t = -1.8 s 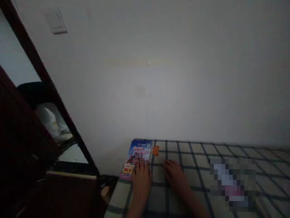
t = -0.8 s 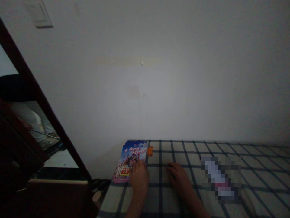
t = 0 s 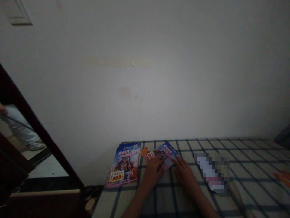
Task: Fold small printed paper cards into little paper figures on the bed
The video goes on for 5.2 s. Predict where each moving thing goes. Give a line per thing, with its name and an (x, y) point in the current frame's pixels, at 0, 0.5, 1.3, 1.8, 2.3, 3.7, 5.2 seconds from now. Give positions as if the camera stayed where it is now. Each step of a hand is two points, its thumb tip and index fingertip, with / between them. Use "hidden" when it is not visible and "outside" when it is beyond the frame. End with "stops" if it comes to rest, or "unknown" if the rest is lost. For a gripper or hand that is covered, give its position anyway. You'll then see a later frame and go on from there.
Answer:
printed paper flyer: (163, 156) (165, 159) (163, 161) (164, 162) (164, 162) (165, 162) (166, 167)
left hand: (162, 167)/(164, 166) (162, 168)/(164, 160) (165, 175)/(166, 163) (168, 190)/(166, 166) (166, 180)/(166, 170) (156, 169)/(161, 161) (160, 170)/(164, 164)
right hand: (177, 170)/(172, 160) (173, 167)/(173, 159) (174, 169)/(169, 161) (174, 173)/(170, 166) (172, 180)/(170, 169) (174, 169)/(172, 165) (173, 172)/(170, 168)

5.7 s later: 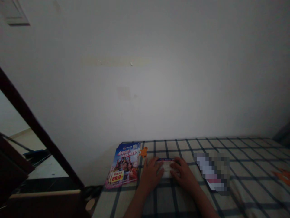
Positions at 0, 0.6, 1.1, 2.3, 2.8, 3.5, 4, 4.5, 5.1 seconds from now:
right hand: (173, 172)/(171, 166) (173, 173)/(170, 166) (176, 167)/(173, 163) (175, 168)/(170, 161) stops

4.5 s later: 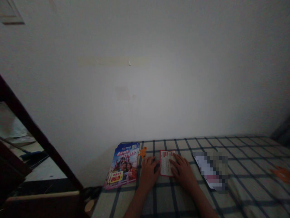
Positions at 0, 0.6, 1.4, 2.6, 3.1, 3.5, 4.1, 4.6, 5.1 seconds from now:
left hand: (158, 168)/(160, 162) (159, 168)/(161, 162) (160, 164)/(162, 156) (162, 164)/(164, 156) (162, 165)/(164, 156) (162, 165)/(164, 157) (162, 164)/(164, 156) (161, 164)/(164, 156) (170, 167)/(169, 156)
right hand: (173, 168)/(170, 161) (173, 169)/(170, 160) (173, 169)/(170, 161) (173, 168)/(170, 161) (178, 162)/(174, 160) (179, 166)/(174, 160) (182, 176)/(174, 160) (182, 178)/(174, 159) (182, 177)/(173, 156)

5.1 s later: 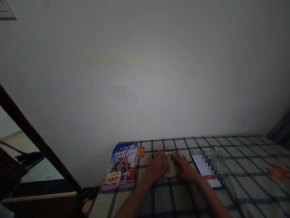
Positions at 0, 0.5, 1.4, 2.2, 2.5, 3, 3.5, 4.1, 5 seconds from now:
right hand: (180, 177)/(171, 156) (178, 173)/(174, 166) (174, 160)/(172, 152) (173, 154)/(170, 153) (174, 156)/(170, 154) (178, 166)/(173, 160) (180, 176)/(174, 167) (178, 167)/(176, 167) (174, 154)/(172, 154)

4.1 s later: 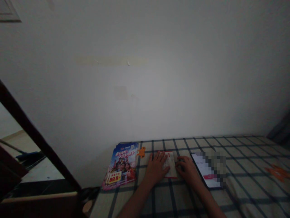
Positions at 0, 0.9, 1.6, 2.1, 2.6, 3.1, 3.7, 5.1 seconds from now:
right hand: (179, 167)/(176, 167) (174, 154)/(173, 154) (175, 150)/(173, 150) (174, 153)/(173, 153) (176, 159)/(175, 160) (177, 166)/(176, 167) (179, 176)/(178, 177) (176, 159)/(174, 158)

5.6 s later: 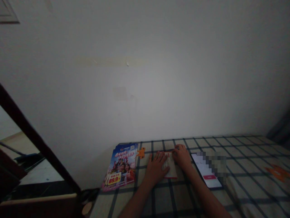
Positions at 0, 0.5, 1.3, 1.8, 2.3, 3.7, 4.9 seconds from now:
printed paper flyer: (169, 165) (169, 165) (169, 165) (169, 165) (169, 165) (164, 161) (164, 156)
left hand: (169, 168)/(167, 155) (169, 168)/(168, 156) (169, 168)/(168, 156) (169, 168)/(168, 156) (169, 168)/(167, 156) (161, 160)/(160, 153) (163, 161)/(162, 160)
right hand: (174, 153)/(173, 153) (173, 150)/(172, 150) (174, 155)/(173, 155) (176, 164)/(174, 162) (179, 174)/(175, 166) (169, 173)/(168, 163) (174, 163)/(173, 164)

